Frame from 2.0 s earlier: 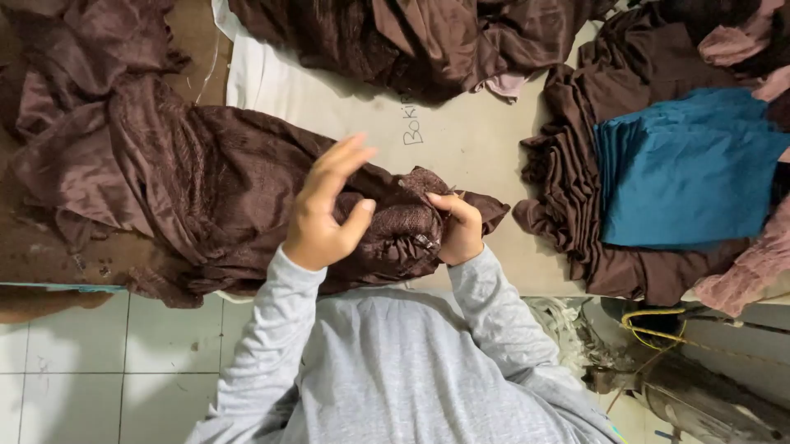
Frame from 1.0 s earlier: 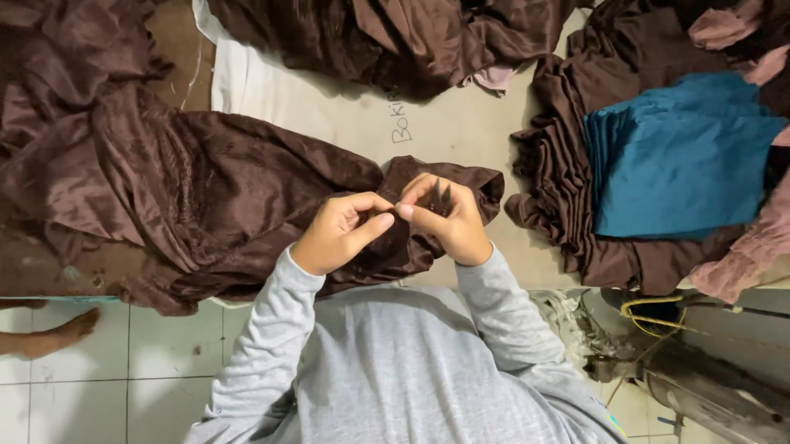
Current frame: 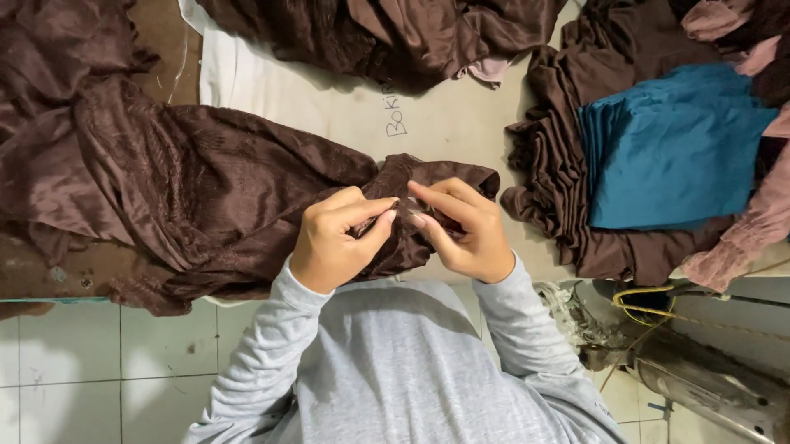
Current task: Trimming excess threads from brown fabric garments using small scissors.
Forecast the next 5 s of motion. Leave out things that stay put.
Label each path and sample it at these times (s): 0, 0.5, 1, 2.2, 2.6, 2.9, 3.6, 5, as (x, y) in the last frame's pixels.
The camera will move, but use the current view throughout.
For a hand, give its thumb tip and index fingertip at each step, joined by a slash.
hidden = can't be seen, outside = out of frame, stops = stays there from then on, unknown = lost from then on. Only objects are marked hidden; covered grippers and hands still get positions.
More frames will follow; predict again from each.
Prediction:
brown satin dress with lace cuffs: (235, 194) (235, 196) (234, 197) (253, 196) (261, 191) (265, 192) (246, 181) (259, 194)
left hand: (386, 210)/(399, 204) (387, 209)/(399, 204) (385, 206)/(395, 201) (381, 245)/(365, 183) (285, 262)/(261, 236) (229, 244)/(220, 241) (325, 168)/(334, 159) (376, 197)/(385, 198)
right hand: (416, 213)/(411, 182) (405, 213)/(403, 190) (409, 214)/(410, 191) (722, 142)/(722, 129) (588, 172)/(612, 156) (455, 227)/(475, 192) (483, 184)/(491, 181) (480, 218)/(497, 229)

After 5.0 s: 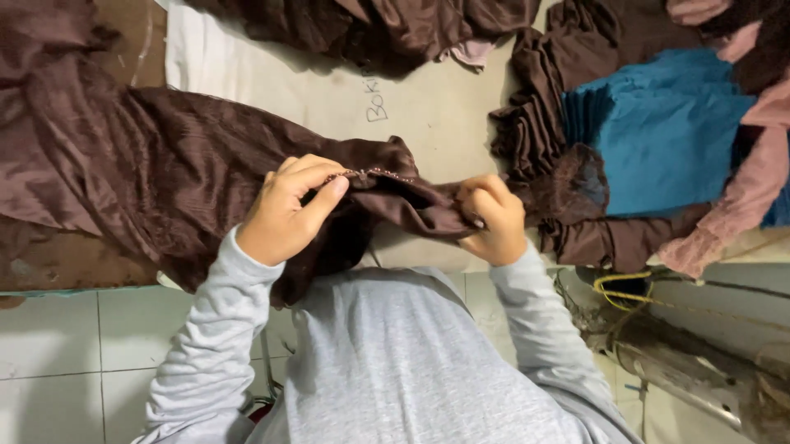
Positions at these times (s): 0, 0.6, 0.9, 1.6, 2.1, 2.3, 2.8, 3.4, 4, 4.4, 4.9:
brown satin dress with lace cuffs: (216, 179) (202, 178) (184, 169) (202, 170) (400, 148) (502, 116) (520, 127) (535, 128) (554, 130) (562, 130) (564, 135)
small red-handled thread snips: hidden (423, 179) (419, 182) hidden hidden hidden hidden (423, 191) (451, 184) (462, 188) (465, 188)
left hand: (344, 183)/(354, 183) (356, 182)/(365, 215) (341, 190)/(353, 199) (335, 232)/(314, 174) (183, 194)/(135, 163) (247, 180)/(206, 142) (261, 123)/(259, 129) (364, 201)/(359, 160) (348, 149)/(351, 166) (355, 124)/(347, 157) (393, 171)/(359, 184)
right hand: (454, 205)/(472, 216) (386, 190)/(380, 156) (390, 189)/(390, 199) (473, 155)/(480, 151) (594, 59)/(618, 41) (443, 142)/(459, 118) (434, 151)/(441, 134) (403, 170)/(400, 179) (431, 170)/(423, 173) (436, 178)/(438, 198) (441, 178)/(431, 191)

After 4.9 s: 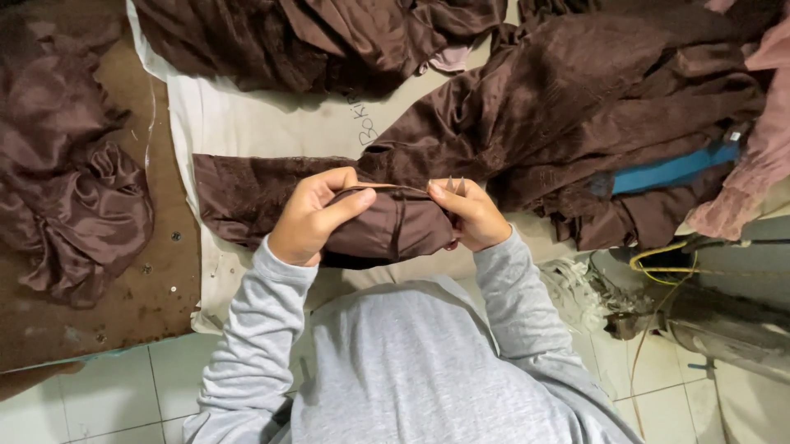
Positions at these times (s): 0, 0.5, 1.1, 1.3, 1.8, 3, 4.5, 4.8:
brown satin dress with lace cuffs: (537, 123) (520, 107) (529, 123) (529, 120) (530, 118) (518, 134) (501, 116) (493, 113)
small red-handled thread snips: (456, 192) (556, 187) (693, 180) (698, 175) hidden hidden (606, 139) (486, 152)
left hand: (373, 191)/(344, 209) (331, 221)/(339, 203) (264, 195)/(268, 204) (256, 190)/(260, 205) (373, 198)/(372, 195) (326, 200)/(336, 207) (165, 220)/(182, 210) (265, 209)/(261, 204)
right hand: (430, 187)/(424, 201) (567, 129)/(569, 137) (683, 142)/(689, 178) (674, 145)/(680, 174) (405, 187)/(406, 169) (366, 205)/(361, 162) (570, 122)/(578, 134) (474, 150)/(484, 130)

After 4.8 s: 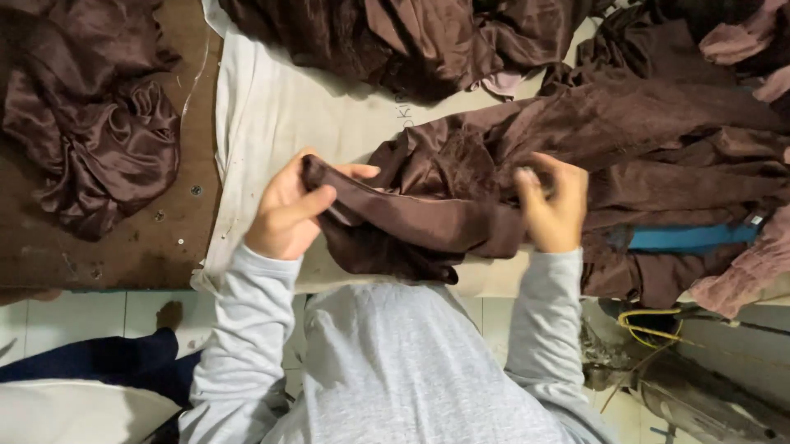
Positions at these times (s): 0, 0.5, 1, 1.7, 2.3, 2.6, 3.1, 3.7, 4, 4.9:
brown satin dress with lace cuffs: (574, 146) (579, 159) (589, 153) (586, 158) (586, 156) (586, 158) (590, 156) (592, 158) stops
small red-handled thread snips: (531, 180) (464, 201) (482, 189) (449, 216) (446, 215) (447, 214) (453, 214) (462, 209) (445, 217) (451, 221)
left hand: (328, 184)/(322, 178) (401, 217)/(403, 180) (386, 183)/(408, 172) (398, 210)/(420, 186) (398, 208)/(416, 185) (399, 209)/(417, 187) (399, 210)/(418, 191) (390, 199)/(420, 204) (404, 198)/(435, 200) (389, 194)/(427, 184)
right hand: (520, 175)/(534, 158) (420, 213)/(419, 210) (493, 201)/(485, 157) (449, 216)/(452, 200) (445, 218)/(450, 200) (444, 217)/(449, 200) (452, 214)/(457, 199) (458, 211)/(469, 191) (442, 219)/(448, 199) (447, 225)/(457, 204)

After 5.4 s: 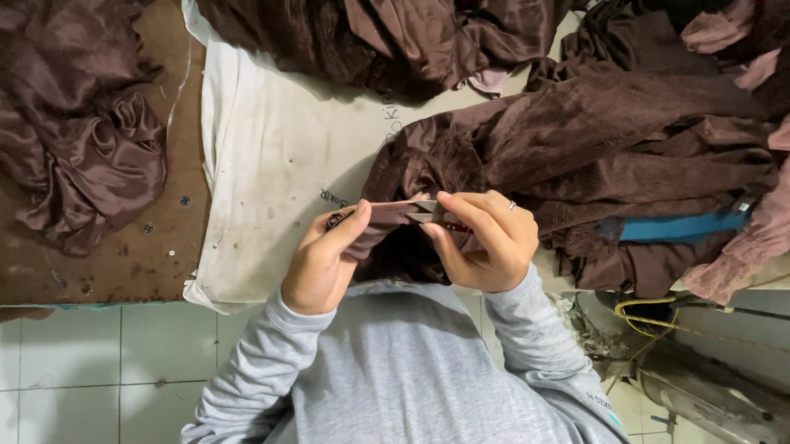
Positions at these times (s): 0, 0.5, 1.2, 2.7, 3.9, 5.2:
brown satin dress with lace cuffs: (568, 150) (567, 165) (582, 171) (552, 168) (595, 158) (584, 148)
small red-handled thread snips: (432, 213) (433, 220) hidden (637, 157) hidden (490, 217)
left hand: (376, 198)/(414, 206) (377, 214)/(413, 210) (350, 203)/(340, 187) (202, 179)/(228, 192) (397, 215)/(421, 219) (415, 217)/(430, 210)
right hand: (429, 216)/(436, 198) (411, 232)/(423, 188) (772, 127)/(784, 114) (582, 156)/(584, 166) (535, 165)/(528, 127) (455, 221)/(457, 206)

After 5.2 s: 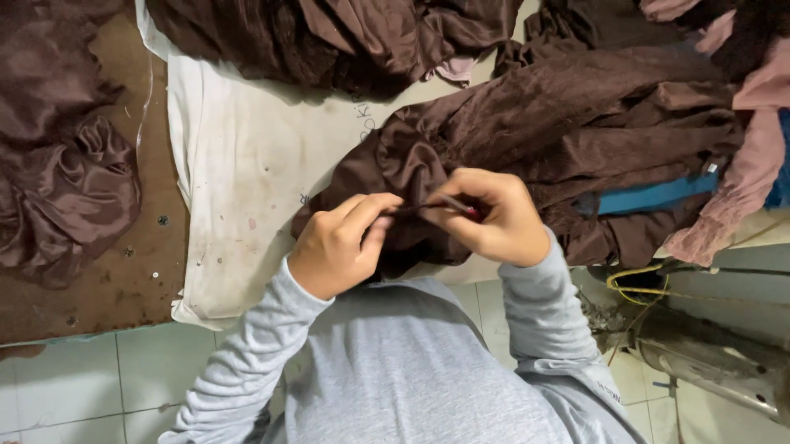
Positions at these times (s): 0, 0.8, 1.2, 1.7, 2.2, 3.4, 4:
brown satin dress with lace cuffs: (543, 130) (551, 129) (548, 130) (551, 128) (551, 128) (472, 138) (465, 132)
small red-handled thread snips: (459, 207) (467, 200) (437, 233) (438, 231) (438, 226) (335, 234) (335, 236)
left hand: (386, 215)/(401, 207) (351, 221)/(330, 233) (351, 240)/(321, 242) (354, 248)/(325, 248) (356, 251)/(329, 249) (299, 237)/(313, 227) (313, 242)/(329, 235)
right hand: (425, 215)/(425, 200) (466, 212)/(462, 158) (432, 235)/(426, 210) (434, 230)/(428, 206) (435, 223)/(428, 208) (319, 240)/(321, 214) (330, 240)/(328, 226)

